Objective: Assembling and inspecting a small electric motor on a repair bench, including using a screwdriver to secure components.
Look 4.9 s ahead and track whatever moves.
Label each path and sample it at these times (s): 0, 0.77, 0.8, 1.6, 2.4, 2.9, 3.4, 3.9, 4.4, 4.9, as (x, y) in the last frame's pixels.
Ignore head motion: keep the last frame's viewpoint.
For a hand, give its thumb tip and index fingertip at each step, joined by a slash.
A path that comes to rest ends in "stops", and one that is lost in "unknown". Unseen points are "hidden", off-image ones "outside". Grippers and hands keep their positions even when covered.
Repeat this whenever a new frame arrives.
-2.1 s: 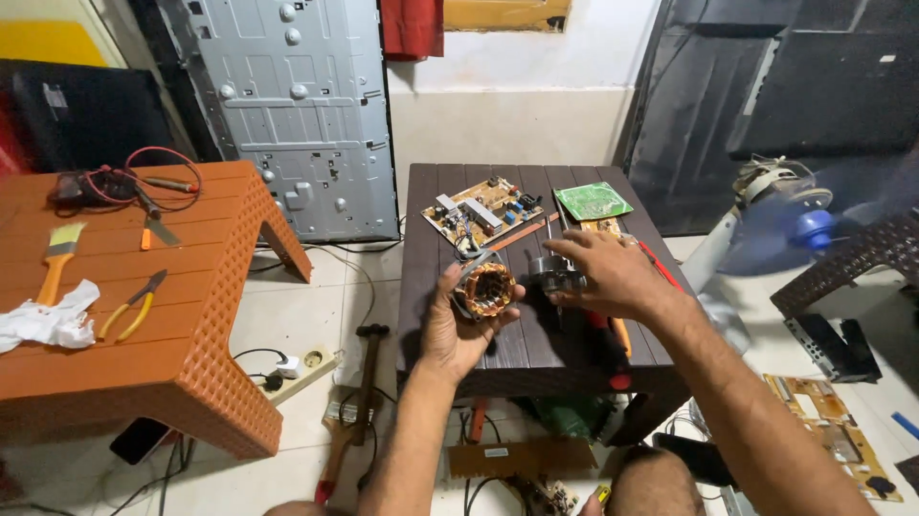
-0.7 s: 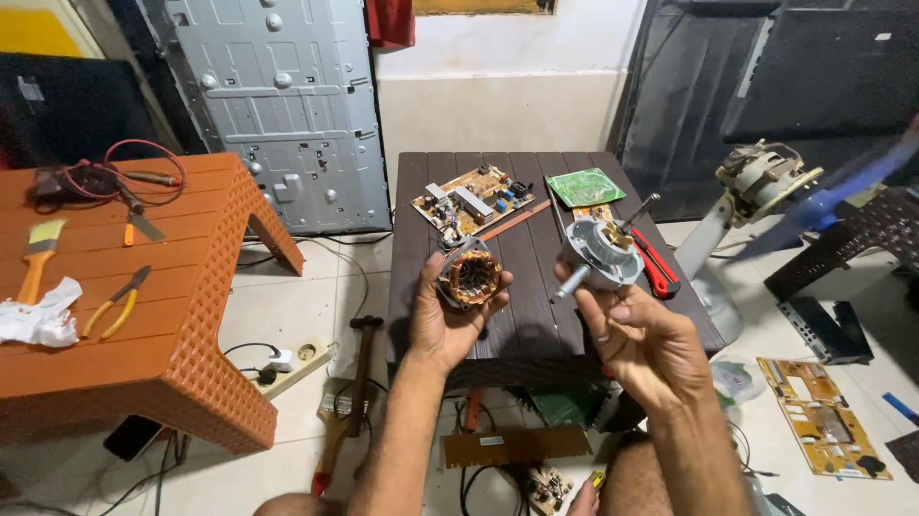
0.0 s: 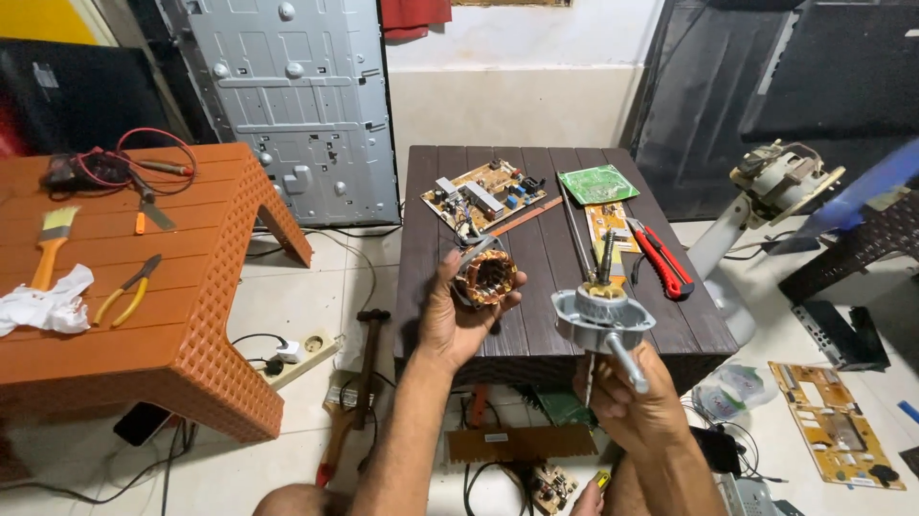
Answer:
silver motor cover with rotor shaft: (602, 315) (544, 367) (545, 367) (542, 342) (556, 328) (522, 306) (522, 303) (521, 299) (520, 291) (527, 289)
left hand: (455, 257)/(498, 256) (456, 258)/(498, 255) (456, 258)/(498, 255) (457, 256)/(502, 254) (454, 256)/(498, 254) (458, 260)/(487, 253) (463, 261)/(489, 256) (479, 266)/(492, 252) stops
right hand: (605, 359)/(591, 338) (557, 406)/(553, 416) (562, 402)/(558, 420) (565, 391)/(557, 375) (596, 364)/(572, 347) (550, 342)/(533, 322) (553, 339)/(535, 320) (547, 335)/(532, 314) (549, 318)/(549, 298) (556, 311)/(552, 308)

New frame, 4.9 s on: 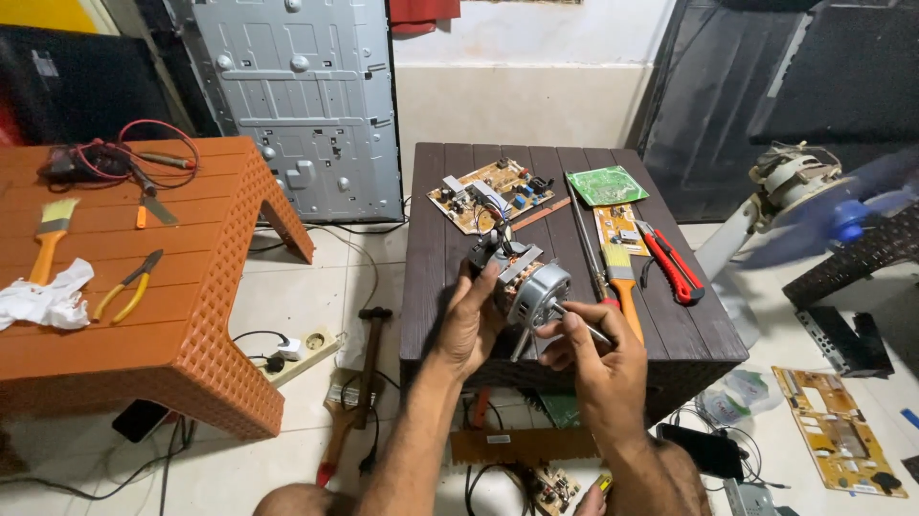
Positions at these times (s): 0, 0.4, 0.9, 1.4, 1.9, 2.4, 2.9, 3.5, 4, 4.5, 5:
motor stator with copper windings: (508, 267) (507, 266) (495, 267) (497, 264) (496, 265) (528, 262) (522, 264) (519, 269) (526, 276) stops
silver motor cover with rotor shaft: (538, 294) (539, 291) (526, 276) (527, 277) (522, 277) (574, 263) (563, 255) (565, 250) (576, 264) (575, 267) (571, 274)
left hand: (494, 272)/(493, 253) (493, 275)/(487, 246) (482, 249)/(501, 255) (484, 249)/(495, 251) (482, 254)/(474, 254) (502, 266)/(502, 258) (498, 267)/(517, 271) (516, 281)/(504, 257) (531, 293)/(513, 255) (535, 302)/(513, 253) (522, 290)/(515, 267)
right hand: (568, 316)/(563, 314) (573, 309)/(566, 312) (520, 317)/(576, 254) (518, 317)/(558, 241) (510, 320)/(546, 239) (575, 280)/(589, 237) (559, 292)/(569, 217) (559, 262)/(561, 233) (570, 264)/(567, 257) (563, 299)/(570, 241) (558, 312)/(574, 235)

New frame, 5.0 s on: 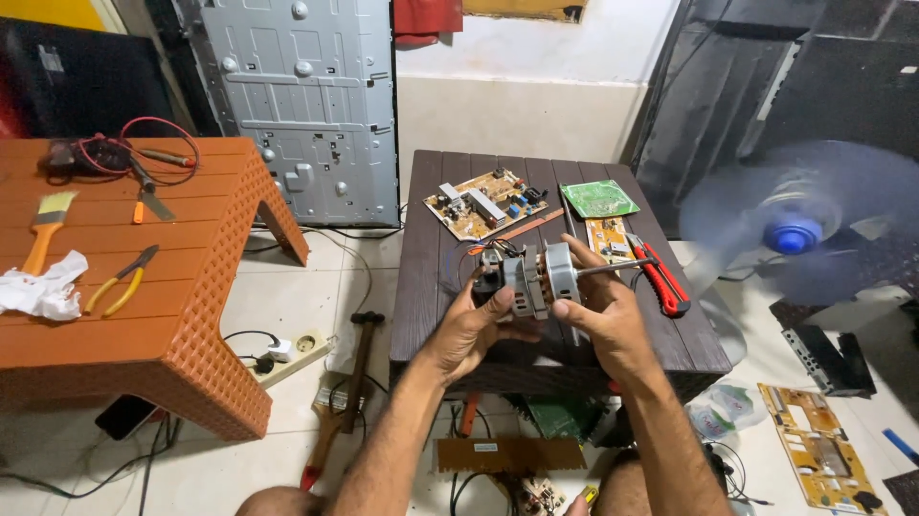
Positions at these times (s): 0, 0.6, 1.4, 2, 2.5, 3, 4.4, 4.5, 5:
motor stator with copper windings: (517, 284) (518, 284) (518, 284) (520, 282) (522, 287) (526, 291) (528, 296) (530, 297) (533, 302)
silver motor cover with rotor shaft: (561, 277) (559, 277) (563, 278) (565, 271) (566, 271) (569, 272) (543, 265) stops
left hand: (514, 290)/(507, 268) (509, 274)/(508, 285) (502, 279)/(514, 281) (482, 267)/(534, 282) (515, 309)/(507, 260) (528, 319)/(515, 256) (530, 383)/(507, 336) (526, 380)/(512, 339) (537, 346)/(540, 244)
right hand: (548, 312)/(565, 239) (544, 322)/(569, 238) (577, 293)/(568, 245) (580, 286)/(576, 250) (586, 277)/(577, 255) (586, 282)/(576, 250) (536, 282)/(536, 245) (539, 281)/(537, 244) (525, 288)/(527, 248)

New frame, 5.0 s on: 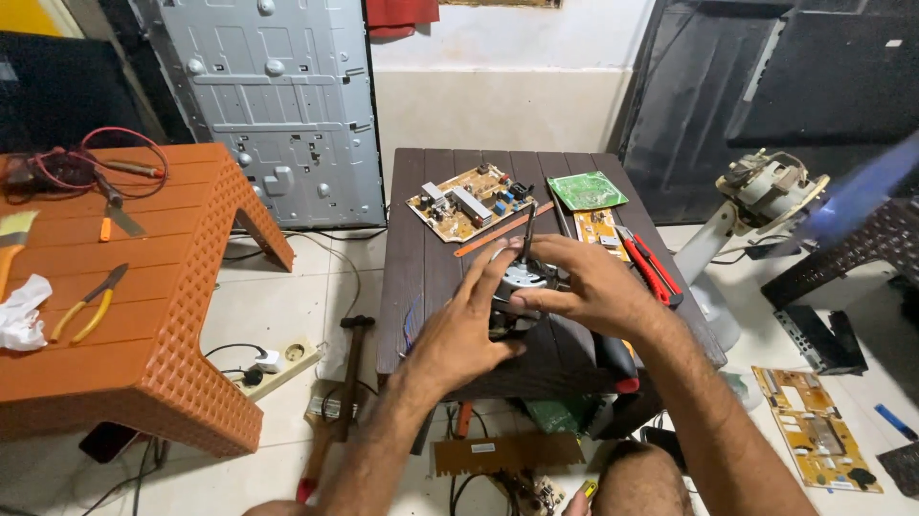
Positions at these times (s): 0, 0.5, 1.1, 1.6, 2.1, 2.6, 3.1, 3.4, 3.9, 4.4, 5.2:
motor stator with copper windings: (514, 310) (510, 298) (516, 296) (521, 298) (529, 314) (522, 308) (508, 302) (529, 263) (510, 270) (513, 276) (519, 267)
silver motor cover with rotor shaft: (526, 275) (514, 268) (521, 270) (526, 270) (536, 289) (525, 286) (522, 298) (536, 283) (513, 297) (516, 298) (527, 288)
left hand: (520, 356)/(519, 248) (519, 321)/(508, 236) (519, 313)/(523, 248) (523, 318)/(525, 256) (522, 327)/(536, 269) (536, 338)/(512, 239) (541, 343)/(520, 263) (561, 314)/(537, 235) (530, 346)/(494, 241) (522, 337)/(507, 255) (522, 329)/(488, 252)
right hand: (505, 296)/(507, 251) (547, 323)/(526, 248) (543, 306)/(533, 252) (544, 323)/(603, 235) (524, 339)/(554, 260) (520, 338)/(544, 260) (545, 342)/(632, 253) (532, 304)/(535, 268) (519, 322)/(540, 260) (523, 316)/(537, 271) (540, 300)/(550, 266)

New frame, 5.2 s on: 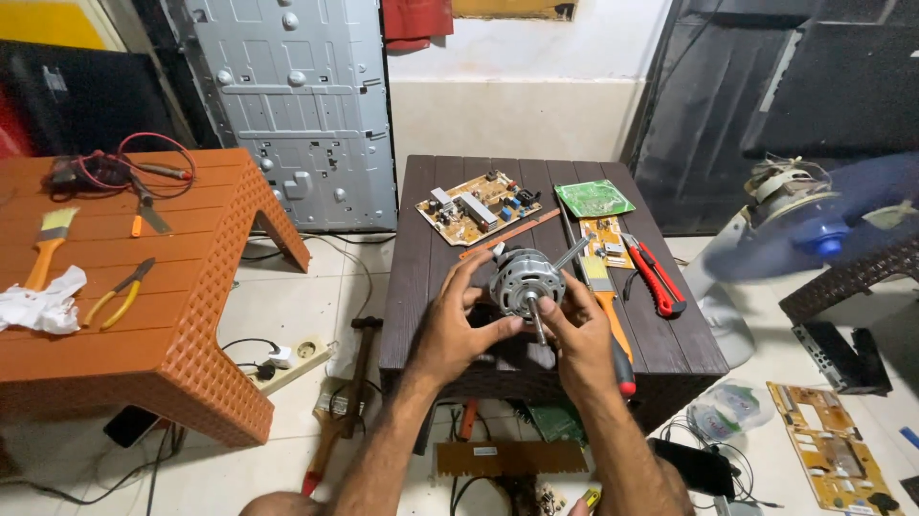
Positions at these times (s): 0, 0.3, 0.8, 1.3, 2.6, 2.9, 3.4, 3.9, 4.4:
motor stator with copper windings: (521, 268) (517, 271) (455, 259) (478, 268) (508, 284) (508, 284) (502, 280) (466, 264) (465, 265)
silver motor cover with rotor shaft: (528, 288) (518, 295) (462, 277) (488, 288) (516, 317) (516, 317) (512, 309) (479, 282) (479, 283)
long red and black screwdriver: (617, 358) (617, 358) (617, 358) (605, 324) (586, 316) stops
left hand: (522, 326)/(492, 252) (521, 339)/(495, 265) (472, 297)/(429, 246) (491, 314)/(465, 248) (518, 331)/(518, 278) (519, 331)/(517, 278) (511, 333)/(505, 268) (483, 309)/(456, 250) (489, 310)/(453, 249)
right hand: (541, 299)/(553, 268) (524, 322)/(548, 270) (579, 320)/(578, 290) (600, 367)/(617, 341) (646, 355)/(642, 337) (646, 357)/(638, 344) (644, 365)/(639, 349) (632, 342)/(647, 326) (604, 325)/(619, 327)

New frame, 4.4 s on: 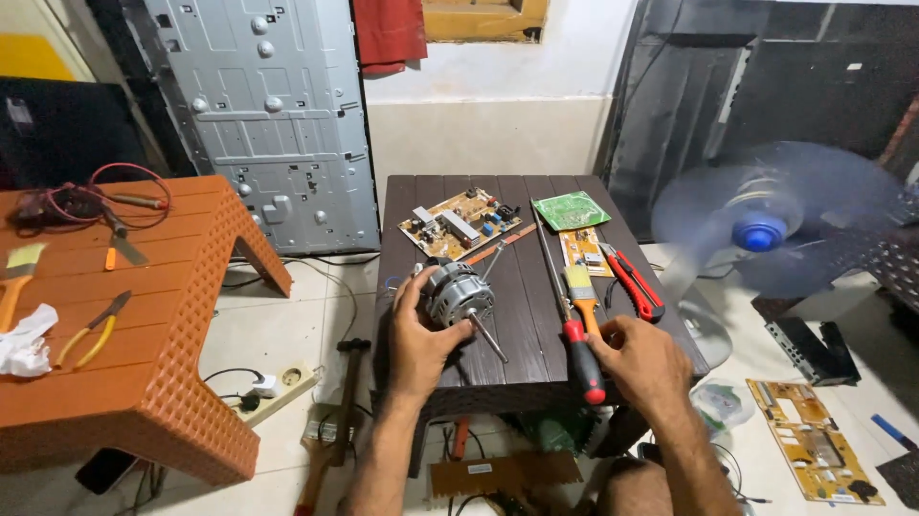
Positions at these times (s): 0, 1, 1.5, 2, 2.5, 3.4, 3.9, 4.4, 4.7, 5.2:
motor stator with copper windings: (449, 285) (457, 292) (463, 293) (473, 297) (478, 299) (474, 294) stops
silver motor cover with rotor shaft: (464, 302) (472, 311) (478, 311) (487, 319) stops
paintbrush with orange handle: (586, 307) (519, 326) stops
small metal screw: hidden hidden (587, 299) (589, 300) (525, 292) hidden hidden hidden hidden hidden
left hand: (475, 329)/(437, 270) (477, 339)/(449, 275) (477, 339)/(455, 274) (487, 339)/(473, 280) (490, 341)/(487, 287) (489, 344)/(489, 281) (500, 340)/(497, 285) stops
right hand: (588, 336)/(603, 338) (568, 306)/(569, 306) (594, 321)/(592, 313) (607, 299)/(599, 300) (530, 299)/(523, 285) (515, 297)/(500, 298) (519, 299)/(505, 293) (522, 300)/(510, 294) (518, 300)/(512, 295) (497, 299)/(515, 301)

